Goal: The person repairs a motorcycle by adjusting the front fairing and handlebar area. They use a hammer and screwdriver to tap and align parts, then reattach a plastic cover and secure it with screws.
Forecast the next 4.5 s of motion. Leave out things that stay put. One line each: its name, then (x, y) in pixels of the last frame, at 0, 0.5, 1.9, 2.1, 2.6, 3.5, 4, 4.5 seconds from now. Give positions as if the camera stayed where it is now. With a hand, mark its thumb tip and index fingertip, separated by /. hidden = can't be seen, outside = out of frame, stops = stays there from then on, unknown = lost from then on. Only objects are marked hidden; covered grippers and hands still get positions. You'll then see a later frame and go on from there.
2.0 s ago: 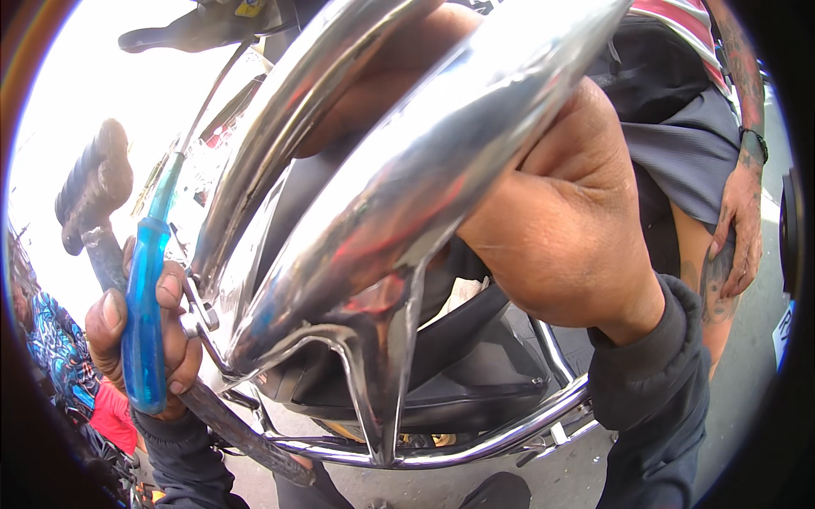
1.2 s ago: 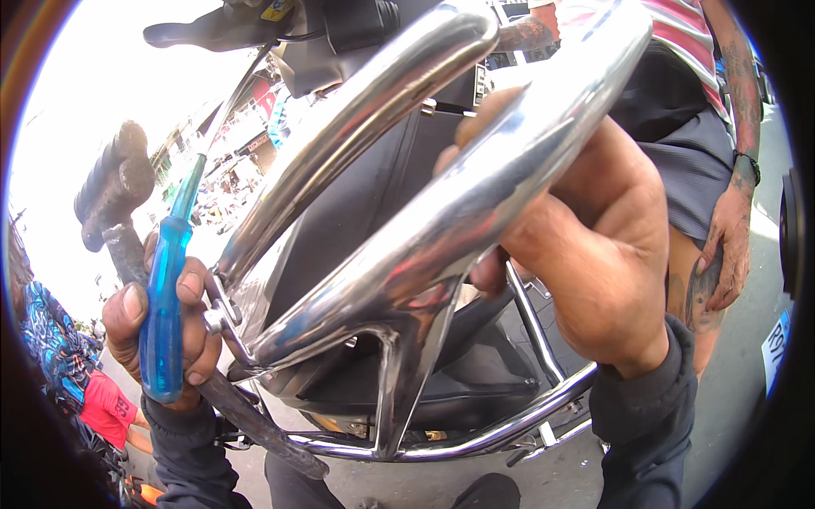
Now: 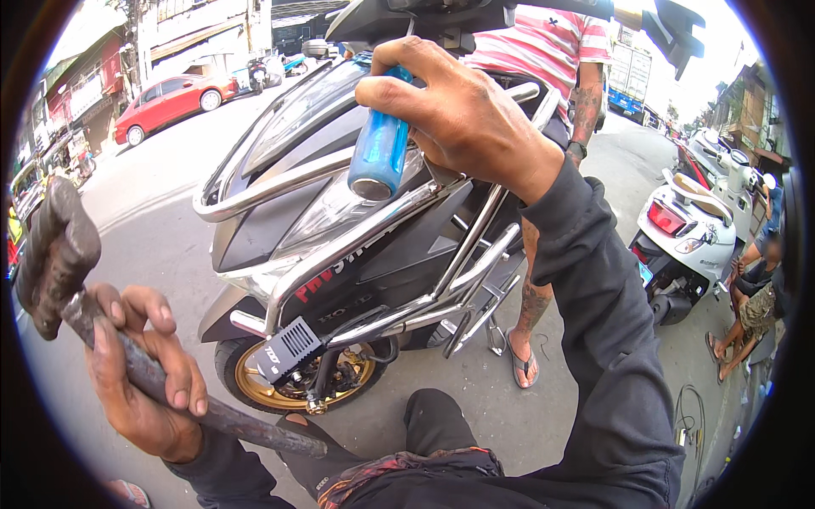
welded rebar hammer: (92, 324) (112, 338) (167, 238) (159, 226) (168, 230) (176, 280) (192, 298) (216, 304)
blue-handled screwdriver: (390, 117) (379, 123) (294, 104) (293, 98) (299, 99) (308, 97) (309, 90) (335, 87)
left hand: (92, 316)/(118, 310) (113, 338)/(130, 329) (190, 201)/(158, 185) (182, 194)/(154, 175) (179, 208)/(150, 190) (162, 218)/(150, 216) (174, 221)/(167, 226) (204, 242)/(194, 253)
right hand: (407, 119)/(359, 95) (395, 117)/(340, 101) (302, 91)/(285, 78) (297, 92)/(280, 79) (302, 93)/(283, 78) (296, 101)/(301, 95) (299, 94)/(307, 89) (329, 106)/(306, 76)

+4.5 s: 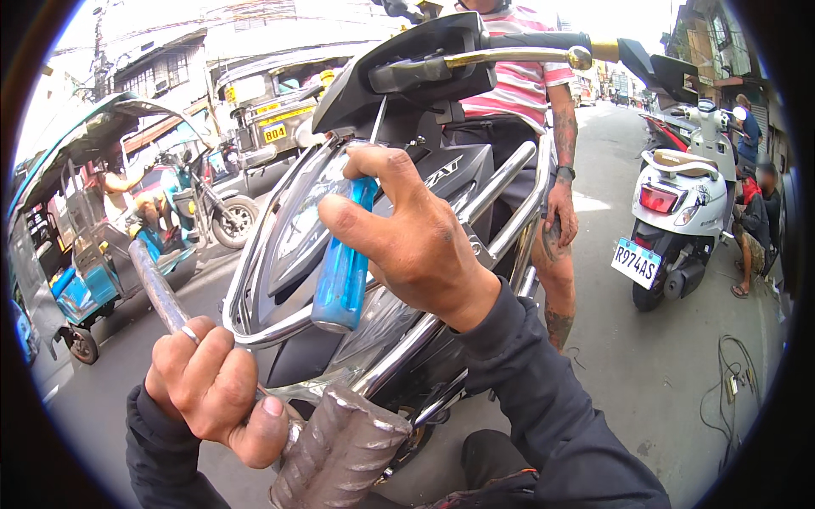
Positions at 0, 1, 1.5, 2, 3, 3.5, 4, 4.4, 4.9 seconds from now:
welded rebar hammer: (306, 439) (312, 443) (323, 448) (342, 402) (365, 423) (367, 452) (413, 481) (493, 444) (554, 379)
blue-handled screwdriver: (357, 210) (354, 218) (366, 214) (386, 199) (391, 197) (391, 198) (428, 189) (499, 180) (485, 182)
left hand: (266, 382)/(276, 407) (266, 382)/(280, 412) (273, 391)/(293, 418) (283, 367)/(318, 358) (308, 398)/(356, 382) (325, 413)/(356, 393) (334, 438)/(406, 460) (405, 412)/(493, 411) (470, 349)/(544, 334)
right hand: (352, 227)/(327, 208) (359, 216)/(332, 194) (363, 207)/(346, 182) (372, 199)/(385, 167) (378, 208)/(399, 162) (378, 207)/(400, 168) (397, 204)/(430, 164) (475, 177)/(478, 162) (456, 206)/(471, 165)

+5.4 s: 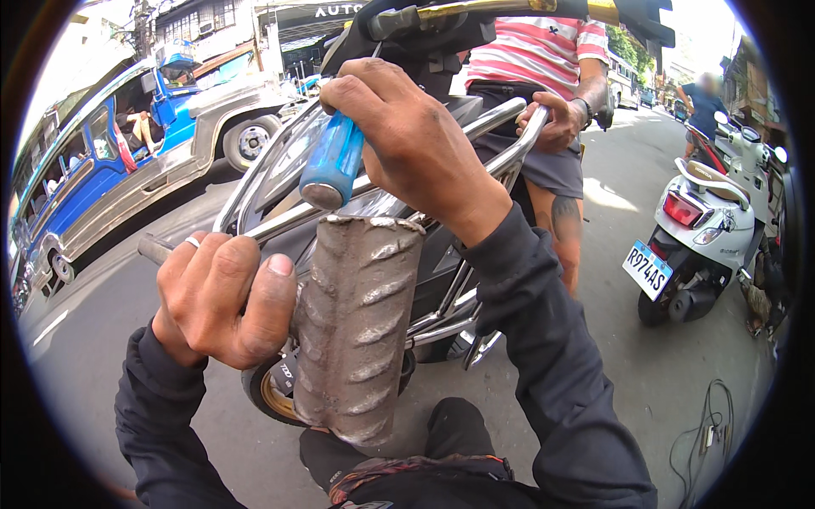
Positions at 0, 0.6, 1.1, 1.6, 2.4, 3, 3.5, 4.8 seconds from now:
welded rebar hammer: (316, 324) (240, 301) (220, 273) (217, 273) (184, 290) (191, 222) (192, 218) (200, 216)
blue-handled screwdriver: (344, 130) (306, 137) (284, 147) (283, 149) (273, 146) (295, 92) (292, 99) (303, 103)
left hand: (267, 269)/(283, 255) (233, 263)/(212, 244) (224, 251)/(203, 228) (225, 254)/(210, 227) (202, 273)/(194, 263) (171, 222)/(202, 218) (175, 215)/(205, 209) (183, 210)/(212, 206)
right hand: (359, 127)/(333, 97) (330, 133)/(296, 108) (285, 132)/(287, 120) (289, 133)/(295, 125) (276, 145)/(286, 130) (278, 163)/(268, 126) (292, 146)/(280, 123) (288, 138)/(278, 128)

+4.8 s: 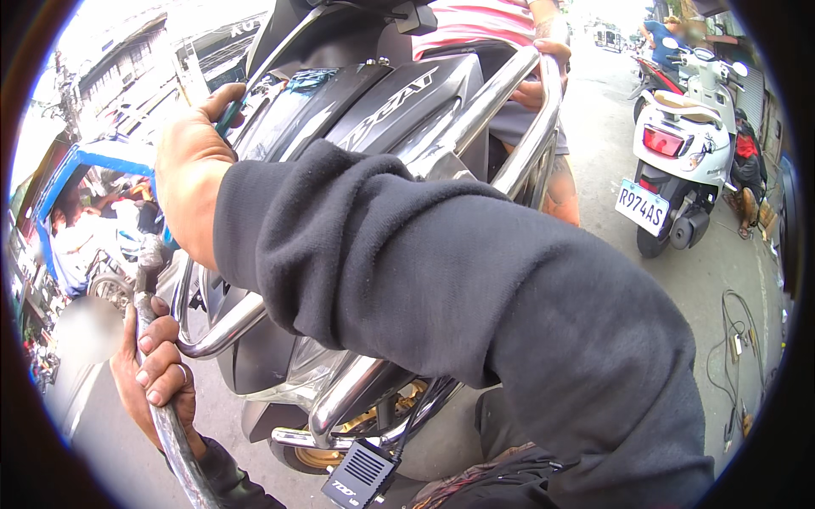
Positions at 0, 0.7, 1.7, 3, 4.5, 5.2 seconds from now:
welded rebar hammer: (145, 316) (142, 319) (143, 317) (142, 282) (140, 296) (142, 313)
blue-handled screwdriver: (228, 118) (226, 117) (228, 117) (235, 102) (249, 83) (248, 98)
left hand: (124, 313)/(153, 299) (122, 314)/(151, 300) (122, 305)/(151, 298) (121, 272)/(151, 265) (121, 282)/(151, 276) (119, 301)/(153, 292)
right hand: (220, 172)/(204, 162) (220, 171)/(215, 162) (225, 171)/(217, 154) (232, 155)/(218, 145) (238, 143)/(231, 133) (231, 182)/(218, 150)

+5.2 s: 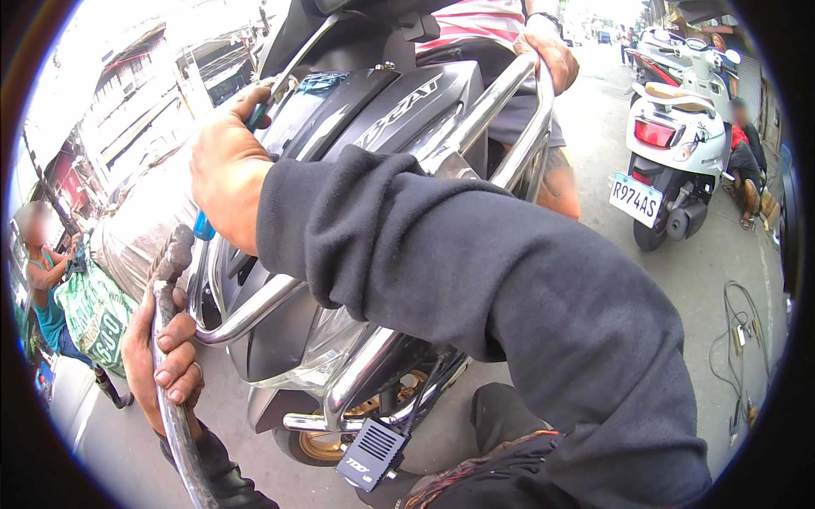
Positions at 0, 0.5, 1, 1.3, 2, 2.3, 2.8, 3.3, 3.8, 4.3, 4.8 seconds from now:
welded rebar hammer: (164, 308) (163, 313) (163, 325) (156, 340) (148, 384) (136, 420) (144, 437) (157, 447) (193, 485) (221, 458) (248, 476)
blue-handled screwdriver: (255, 117) (253, 118) (248, 119) (251, 114) (219, 171) (220, 184) (239, 179) stops
left hand: (142, 298)/(175, 288) (142, 303)/(173, 295) (141, 324)/(172, 310) (134, 343)/(166, 321) (130, 389)/(146, 356) (131, 425)/(122, 387) (150, 453)/(125, 395) (170, 468)/(132, 398) (230, 469)/(182, 429) (218, 436)/(197, 417) (231, 456)/(211, 426)
right hand: (243, 191)/(230, 163) (242, 197)/(229, 166) (229, 198)/(214, 166) (236, 190)/(216, 167) (212, 211)/(197, 178) (212, 172)/(230, 159) (233, 168)/(247, 155) (233, 175)/(244, 160) (238, 172)/(246, 160) (229, 177)/(233, 169) (233, 172)/(236, 165)

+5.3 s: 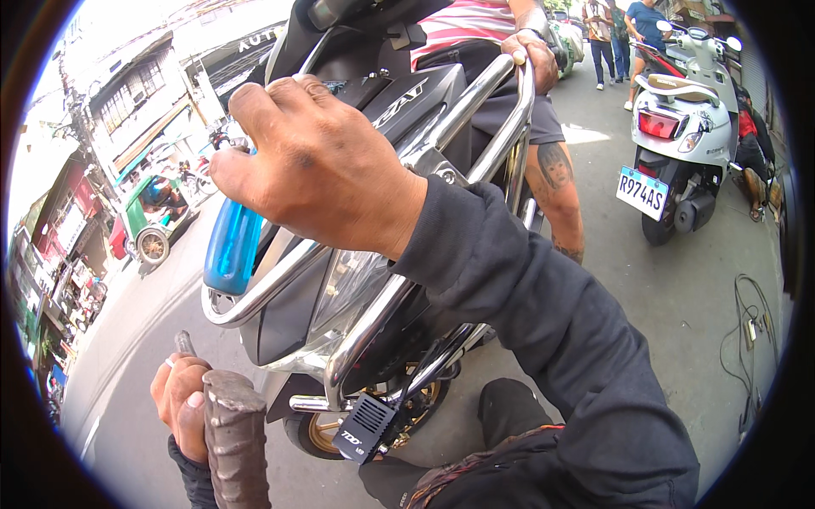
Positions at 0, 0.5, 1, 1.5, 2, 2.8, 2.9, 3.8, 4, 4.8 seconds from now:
welded rebar hammer: (224, 426) (250, 429) (227, 423) (396, 439) (466, 429) (513, 409) (531, 412) (513, 456) stops
blue-handled screwdriver: (248, 176) (248, 180) (261, 220) (431, 407) (592, 425) hidden hidden hidden (614, 476) (614, 476)
left hand: (227, 385)/(197, 376) (245, 389)/(213, 393) (226, 390)/(193, 386) (373, 503)/(343, 454) (482, 425)/(475, 428) (514, 411)/(505, 407) (532, 410)/(524, 405) (330, 38)/(313, 11) (335, 42)/(314, 11) (336, 43)/(312, 8)
right hand: (246, 166)/(253, 163) (240, 167)/(257, 162) (245, 228)/(262, 214) (470, 392)/(491, 369) (594, 430)/(597, 426) (671, 393)/(672, 391) (670, 396)/(670, 394) (597, 264)/(591, 256) (592, 213)/(574, 203) outside

